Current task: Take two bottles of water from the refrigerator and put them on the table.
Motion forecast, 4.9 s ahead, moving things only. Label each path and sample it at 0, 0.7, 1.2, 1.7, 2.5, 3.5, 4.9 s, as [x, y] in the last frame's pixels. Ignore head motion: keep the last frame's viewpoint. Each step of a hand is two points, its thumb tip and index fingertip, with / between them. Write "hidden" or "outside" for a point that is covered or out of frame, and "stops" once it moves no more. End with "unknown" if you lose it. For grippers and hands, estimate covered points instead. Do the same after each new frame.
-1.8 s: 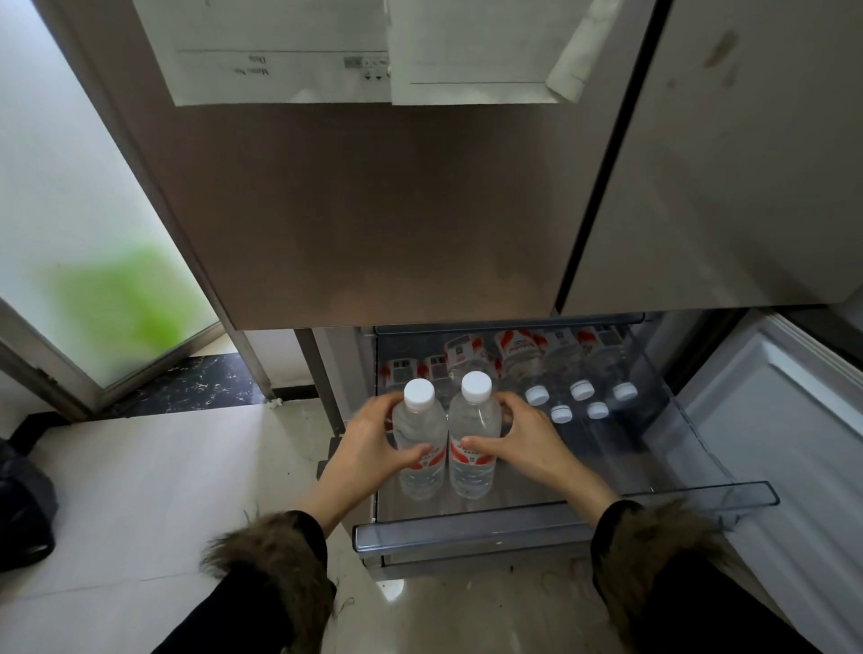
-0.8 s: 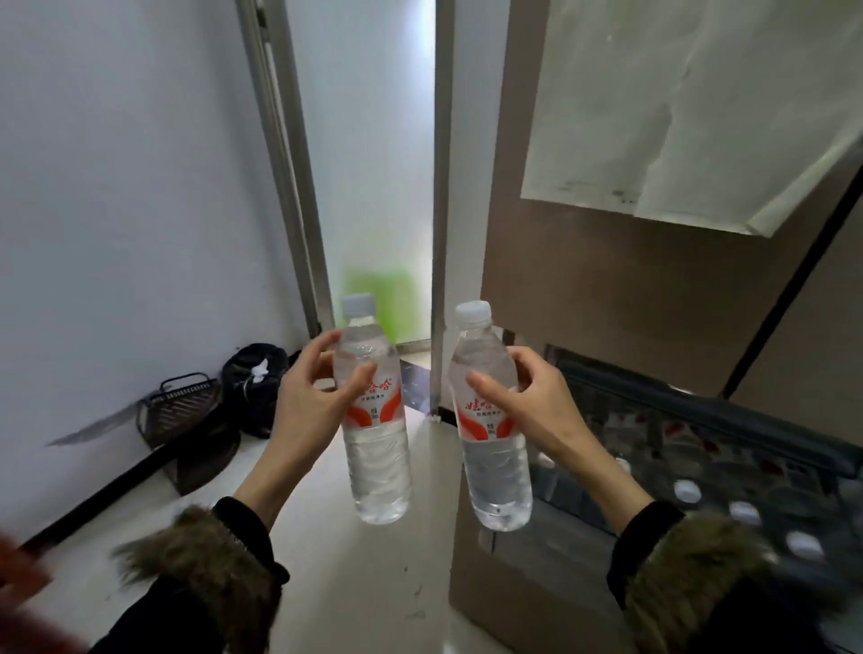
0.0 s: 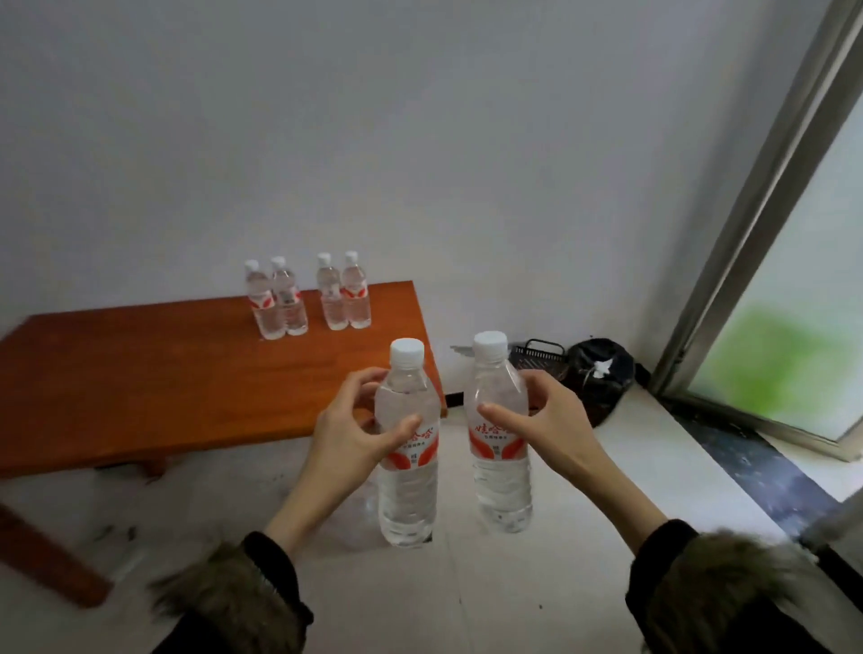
water bottle with red label: [407, 445] [276, 339] [249, 317] [246, 300] [251, 301] hidden hidden
water bottle with red label: [499, 434] [336, 303] [292, 297] [270, 295] [271, 291] [257, 263] hidden
left hand: [418, 417]/[391, 369] [281, 325]/[255, 303] [252, 309]/[235, 293] [249, 303]/[241, 284] [255, 302]/[248, 285] [443, 224]/[456, 180] outside
right hand: [477, 407]/[498, 381] [329, 306]/[346, 289] [289, 303]/[301, 289] [267, 301]/[283, 290] [271, 298]/[289, 288] [486, 250]/[518, 203] unknown

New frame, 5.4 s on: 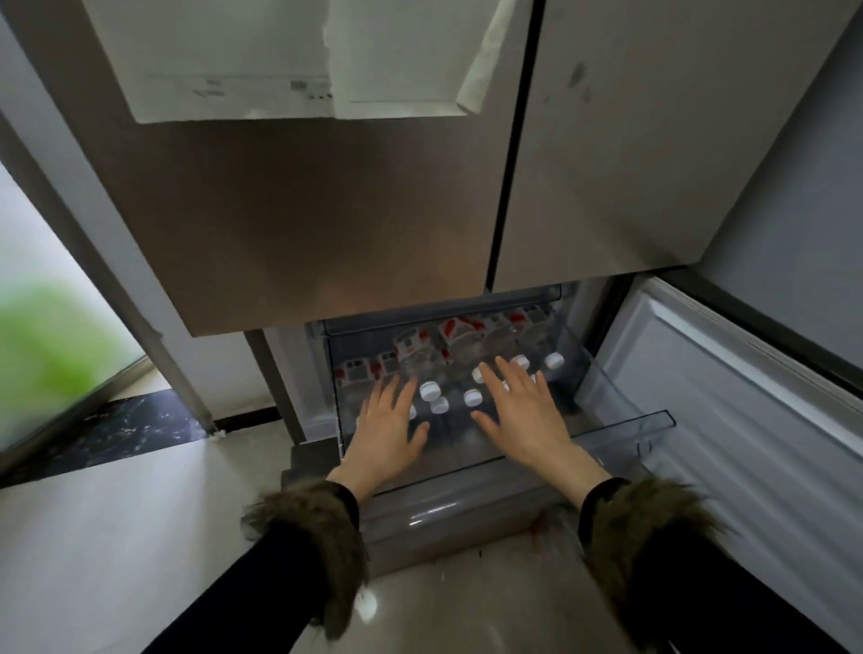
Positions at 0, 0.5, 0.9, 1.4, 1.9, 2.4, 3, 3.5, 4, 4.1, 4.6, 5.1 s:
water bottle with red label: [418, 359] [418, 359] [413, 360] [411, 360] [427, 415] [421, 419] [414, 409] [270, 514] hidden hidden hidden hidden
water bottle with red label: [464, 342] [464, 342] [467, 340] [497, 341] [494, 400] [478, 398] [496, 392] [426, 423] hidden hidden hidden hidden
left hand: [427, 420]/[413, 371] [432, 377]/[433, 375] [430, 374]/[429, 372] [398, 353]/[370, 361] [432, 383]/[407, 377] [437, 417]/[406, 381] [433, 403]/[386, 367] [248, 434]/[137, 397] unknown
right hand: [471, 406]/[482, 356] [475, 362]/[480, 370] [465, 362]/[473, 373] [503, 340]/[523, 338] [481, 368]/[496, 357] [474, 417]/[466, 368] [479, 400]/[480, 354] [380, 396]/[381, 331] unknown

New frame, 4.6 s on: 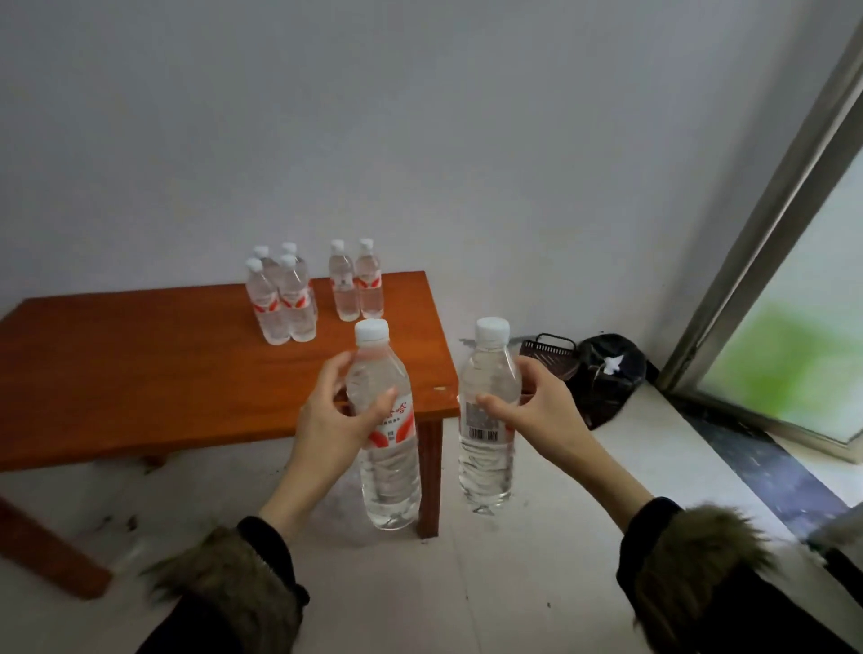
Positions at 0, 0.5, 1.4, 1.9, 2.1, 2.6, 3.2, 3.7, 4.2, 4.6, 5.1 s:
water bottle with red label: [384, 425] [332, 309] [331, 281] [337, 280] [334, 279] [329, 266] hidden hidden hidden hidden hidden
water bottle with red label: [488, 417] [398, 305] [358, 272] [357, 272] [357, 273] [349, 262] hidden hidden hidden hidden hidden
left hand: [395, 386]/[362, 347] [348, 307]/[320, 281] [342, 286]/[330, 266] [344, 285]/[336, 267] [342, 282]/[332, 265] [342, 247]/[331, 225] [545, 234]/[573, 182] outside unknown
right hand: [475, 396]/[488, 362] [389, 313]/[404, 289] [355, 284]/[370, 269] [356, 284]/[371, 269] [357, 286]/[372, 271] [369, 260]/[389, 244] [573, 255]/[640, 206] outside unknown

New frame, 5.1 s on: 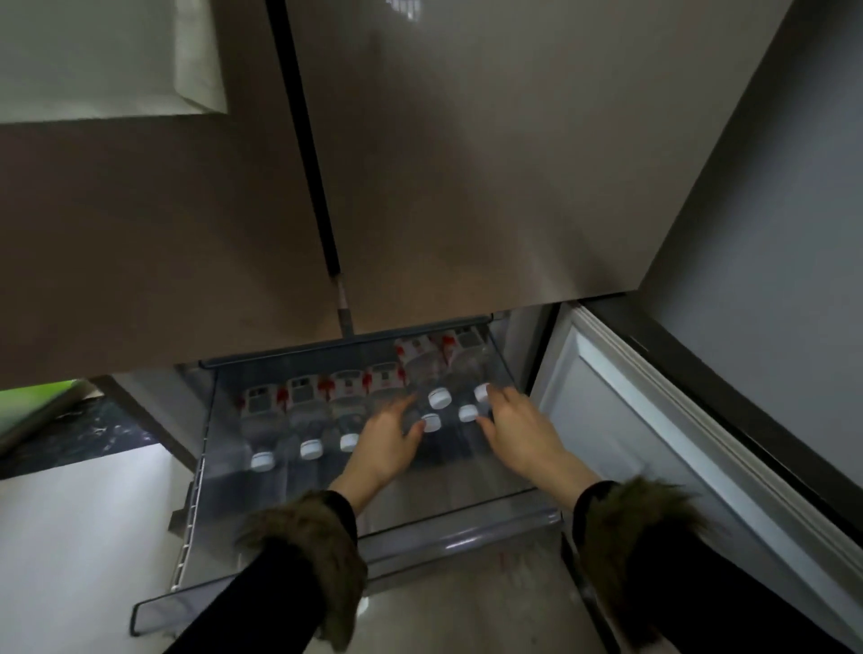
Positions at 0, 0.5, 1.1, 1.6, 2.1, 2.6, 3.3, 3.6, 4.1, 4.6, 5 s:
water bottle with red label: [423, 365] [428, 368] [371, 377] [375, 455] [359, 457] [361, 453] [347, 447] [328, 434] [123, 644] hidden hidden
water bottle with red label: [468, 359] [472, 362] [460, 372] [467, 448] [420, 455] [416, 446] [408, 439] [400, 425] [303, 591] hidden hidden
left hand: [422, 420]/[416, 391] [453, 398]/[452, 392] [369, 394]/[349, 398] [380, 413]/[355, 411] [372, 412]/[346, 410] [363, 456]/[353, 402] [358, 440]/[336, 398] [334, 419]/[309, 373] [47, 607]/[65, 510] unknown
right hand: [478, 413]/[483, 383] [487, 392]/[490, 385] [458, 398]/[485, 380] [451, 397]/[476, 380] [399, 408]/[430, 392] [412, 460]/[416, 392] [394, 435]/[420, 391] [389, 406]/[410, 362] [259, 532]/[271, 468] unknown

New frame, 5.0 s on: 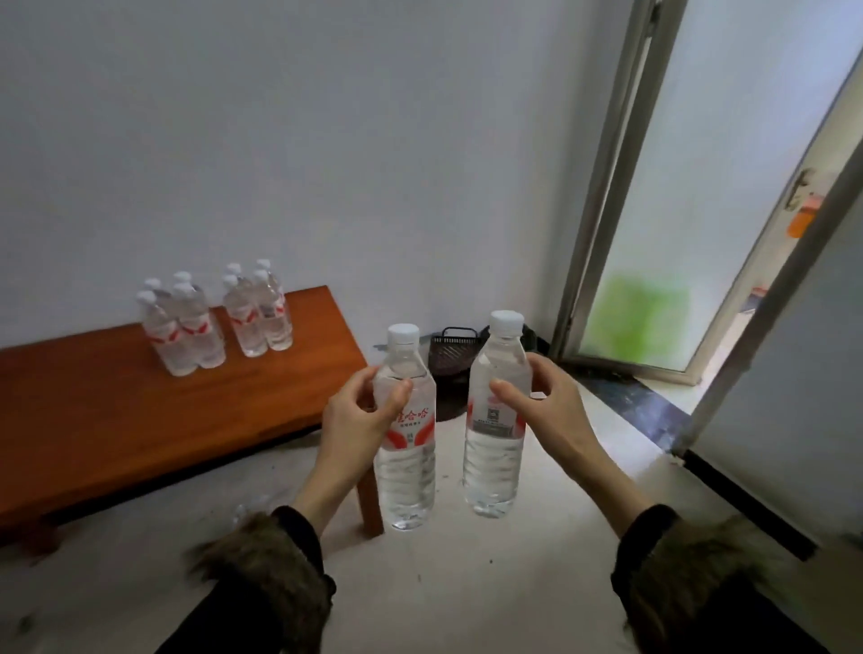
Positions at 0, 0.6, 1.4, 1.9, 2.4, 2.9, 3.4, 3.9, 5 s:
water bottle with red label: [405, 427] [190, 368] [140, 326] [142, 322] [137, 326] [139, 335] [139, 335] hidden hidden
water bottle with red label: [498, 415] [264, 348] [189, 320] [178, 321] [177, 324] [171, 321] [171, 321] hidden hidden
left hand: [408, 381]/[398, 364] [199, 347]/[182, 338] [153, 326]/[137, 319] [153, 330]/[143, 318] [147, 334]/[138, 320] [154, 289]/[129, 256] [276, 268]/[278, 222] [479, 352]/[506, 296] outside
right hand: [491, 381]/[502, 359] [258, 341]/[275, 316] [187, 328]/[199, 309] [180, 332]/[192, 312] [178, 336]/[196, 316] [183, 283]/[199, 268] [309, 276]/[328, 227] [525, 385]/[588, 336] outside

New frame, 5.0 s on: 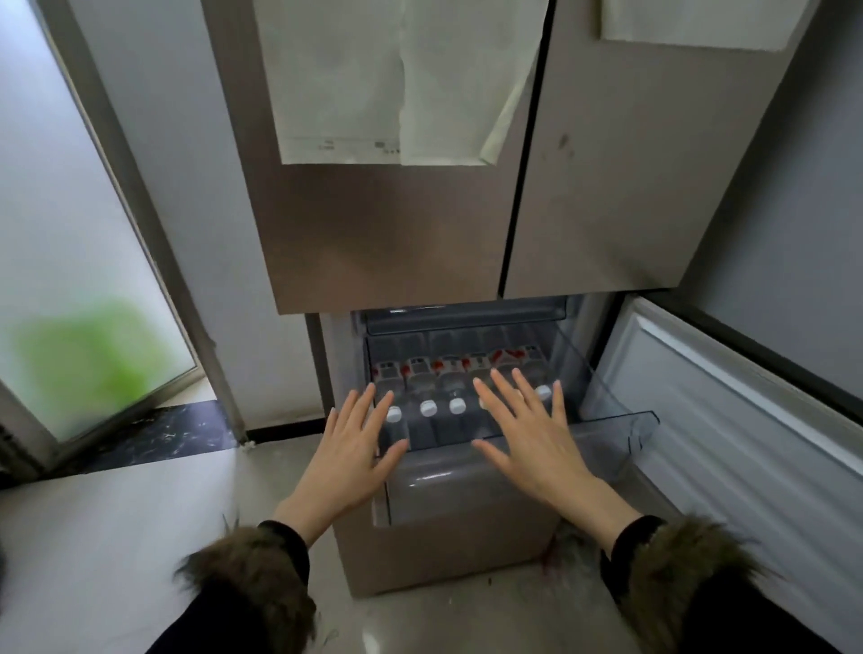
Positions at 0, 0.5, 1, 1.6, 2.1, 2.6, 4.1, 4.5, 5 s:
water bottle with red label: [390, 384] [390, 384] [390, 384] [394, 389] [398, 364] [410, 400] [371, 353] [187, 560] hidden
water bottle with red label: [422, 380] [422, 380] [422, 380] [427, 389] [442, 362] [449, 391] [454, 327] [339, 456] hidden
left hand: [406, 436]/[389, 383] [425, 408]/[412, 380] [411, 411]/[394, 399] [414, 411]/[385, 408] [408, 369]/[385, 367] [419, 355]/[402, 350] [368, 306]/[349, 296] [129, 481]/[71, 471] unknown
right hand: [470, 434]/[478, 369] [457, 400]/[461, 375] [432, 396]/[435, 407] [429, 415]/[437, 420] [453, 376]/[462, 374] [437, 361]/[450, 356] [454, 305]/[462, 273] [305, 425]/[299, 378] unknown

